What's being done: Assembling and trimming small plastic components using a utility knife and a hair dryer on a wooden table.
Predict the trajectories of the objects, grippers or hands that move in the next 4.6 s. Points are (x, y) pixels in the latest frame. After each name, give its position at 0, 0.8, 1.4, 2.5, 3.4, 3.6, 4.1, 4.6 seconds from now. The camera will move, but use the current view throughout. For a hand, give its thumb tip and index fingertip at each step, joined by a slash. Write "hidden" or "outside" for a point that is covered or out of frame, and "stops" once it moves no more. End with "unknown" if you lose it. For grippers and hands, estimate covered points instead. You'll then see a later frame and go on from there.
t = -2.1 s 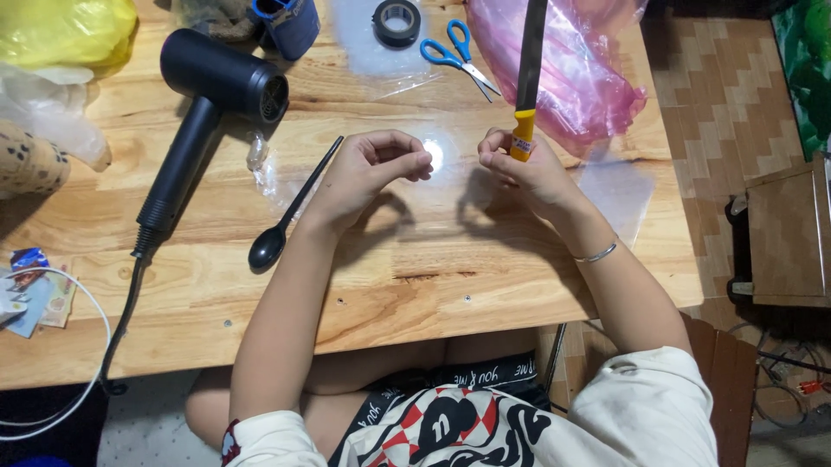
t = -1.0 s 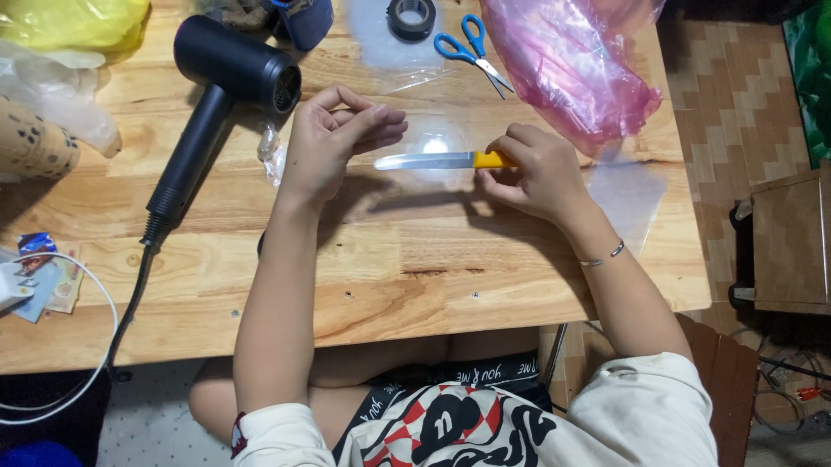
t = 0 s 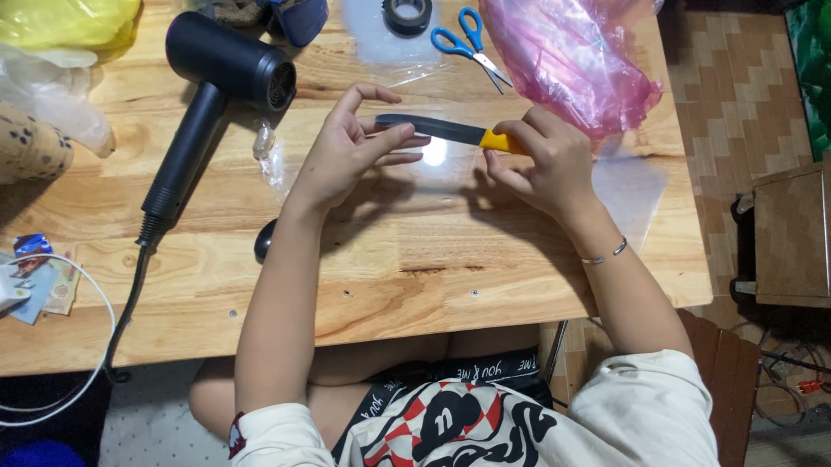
yellow-handled knife: (470, 135) (456, 132) (452, 135) (457, 130) (462, 125) (461, 130) (459, 135) (458, 138)
left hand: (409, 134)/(396, 105) (412, 126)/(442, 139) (413, 131)/(440, 146) (416, 141)/(419, 119) (401, 134)/(405, 109) (403, 141)/(405, 98) (416, 148)/(418, 114) (416, 154)/(418, 112)
right hand: (487, 150)/(499, 135) (484, 148)/(481, 124) (479, 152)/(480, 125) (490, 145)/(490, 119) (492, 138)/(494, 112) (489, 142)/(490, 117) (487, 147)/(488, 124) (487, 149)/(487, 125)

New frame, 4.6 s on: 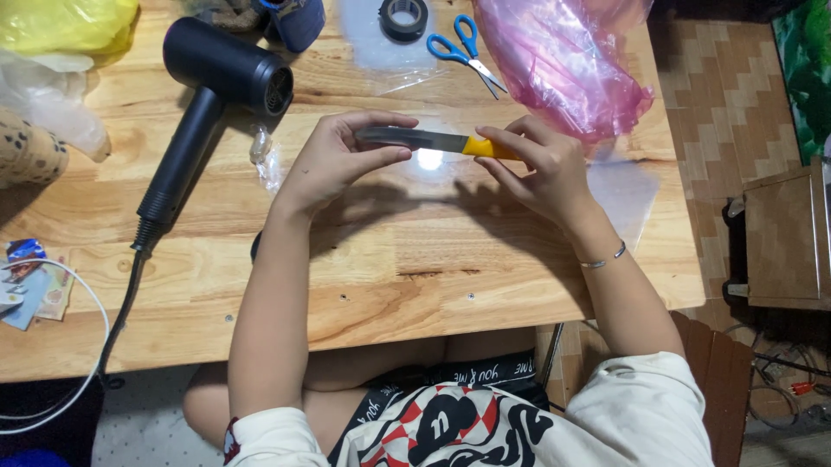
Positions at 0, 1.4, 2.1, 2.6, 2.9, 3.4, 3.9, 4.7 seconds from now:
yellow-handled knife: (454, 143) (451, 143) (449, 144) (449, 145) (450, 144) (468, 124) (457, 140) (453, 142)
clear plastic sleeve: (436, 166) (430, 164) (429, 164) (430, 167) (428, 166) (403, 146) (387, 145) (414, 167)
left hand: (413, 158)/(415, 118) (409, 147)/(411, 102) (407, 149)/(406, 99) (407, 152)/(406, 93) (403, 151)/(402, 95) (397, 143)/(393, 83) (388, 126)/(377, 74) (430, 153)/(427, 104)
right hand: (483, 154)/(483, 130) (483, 155)/(480, 132) (477, 157)/(475, 132) (478, 157)/(477, 130) (479, 156)/(478, 129) (491, 146)/(497, 113) (473, 156)/(483, 141) (466, 173)/(443, 152)

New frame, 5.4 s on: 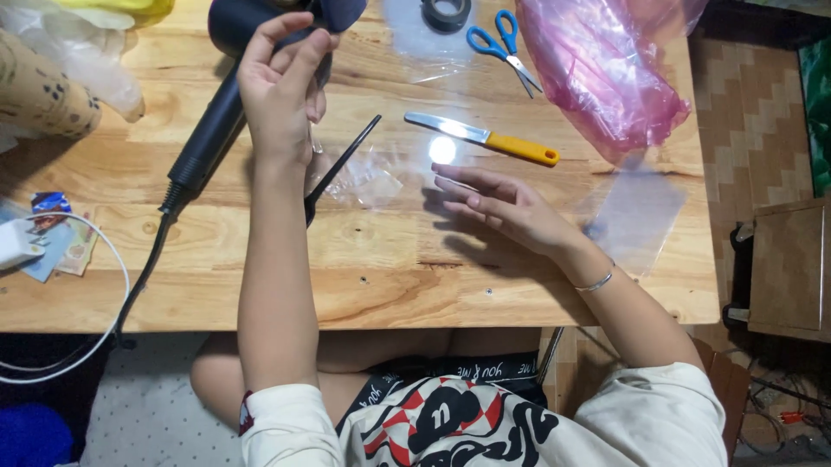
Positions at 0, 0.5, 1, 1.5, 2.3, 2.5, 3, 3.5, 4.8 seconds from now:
clear plastic sleeve: (370, 175) (359, 179) (357, 176) (365, 176) (358, 179) (364, 181) (441, 153) (454, 131) (456, 111)
left hand: (320, 34)/(308, 24) (309, 30)/(297, 25) (316, 29)/(305, 23) (350, 133)/(331, 144) (360, 143)/(358, 150) (368, 132)/(358, 124) (450, 118)/(457, 108) (440, 101)/(440, 86) (413, 87)/(425, 75)
right hand: (470, 204)/(441, 170) (432, 238)/(402, 198) (410, 233)/(384, 197) (421, 224)/(395, 188) (391, 216)/(372, 177) (401, 230)/(386, 169) (466, 164)/(446, 153) (471, 156)/(464, 130) (529, 128)/(542, 85)

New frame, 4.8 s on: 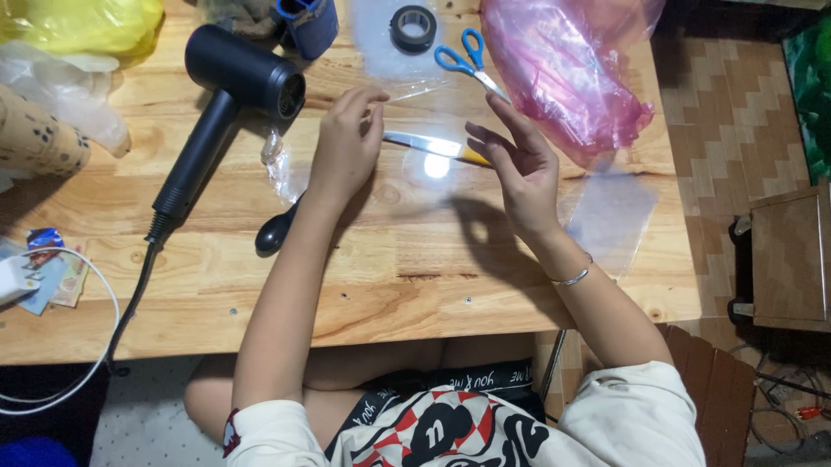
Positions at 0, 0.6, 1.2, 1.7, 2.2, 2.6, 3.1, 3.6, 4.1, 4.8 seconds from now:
black tape roll: (413, 29) (412, 27) outside (391, 16) (393, 30) stops
clear plastic sleeve: (422, 130) (440, 77) (399, 37) (404, 59) hidden hidden hidden hidden hidden hidden
clear plastic sleeve: (610, 221) (610, 221) (610, 221) (610, 221) (610, 221) (601, 217) (511, 192) (444, 182) (452, 181) (457, 167)
left hand: (378, 110)/(389, 98) (405, 53)/(417, 21) outside (397, 37)/(402, 22) unknown
right hand: (488, 142)/(495, 102) (509, 86)/(525, 40) (431, 42)/outside (424, 49)/(418, 11) (614, 198)/(618, 165) (597, 226)/(605, 198) (534, 185)/(531, 173) (451, 190)/(446, 174) (472, 162)/(471, 144) (487, 155)/(479, 162)

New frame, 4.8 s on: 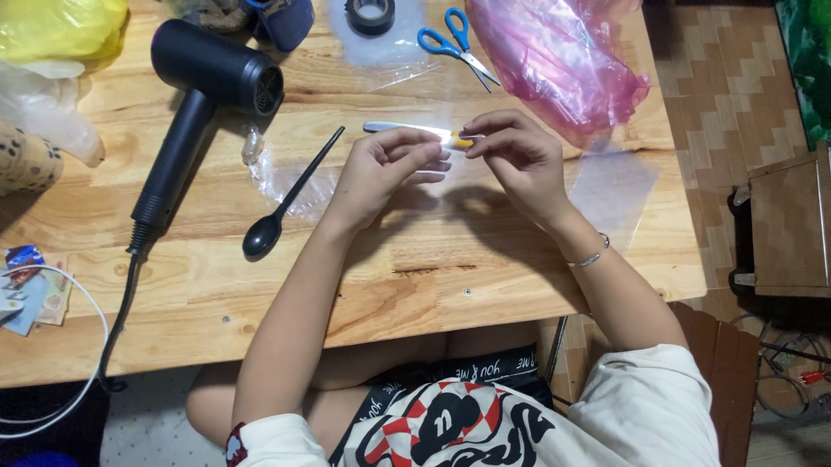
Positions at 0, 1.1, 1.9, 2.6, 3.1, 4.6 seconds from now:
clear plastic sleeve: (448, 156) (435, 169) (429, 172) (433, 171) (432, 174) (435, 180)
left hand: (438, 147)/(441, 137) (428, 140)/(431, 134) (440, 153)/(442, 153) (448, 160)/(450, 164) (449, 162)/(450, 162) (450, 168)/(453, 162)
right hand: (478, 141)/(470, 150) (449, 167)/(450, 163) (451, 157)/(449, 162) (450, 163)/(451, 163) (450, 162)/(452, 161) (446, 171)/(450, 166)

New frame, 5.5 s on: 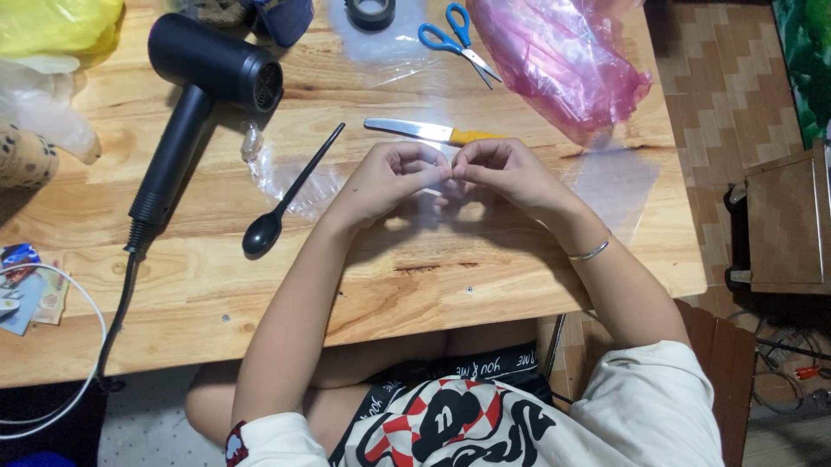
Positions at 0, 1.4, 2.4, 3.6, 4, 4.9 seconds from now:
left hand: (450, 173)/(454, 165) (399, 130)/(400, 125) (451, 177)/(451, 174) (464, 164)/(453, 172) (447, 152)/(448, 174) (409, 123)/(406, 141)
right hand: (449, 172)/(451, 171) (485, 139)/(487, 140) (452, 187)/(451, 176) (458, 173)/(456, 169) (459, 170)/(456, 166) (491, 127)/(488, 129)

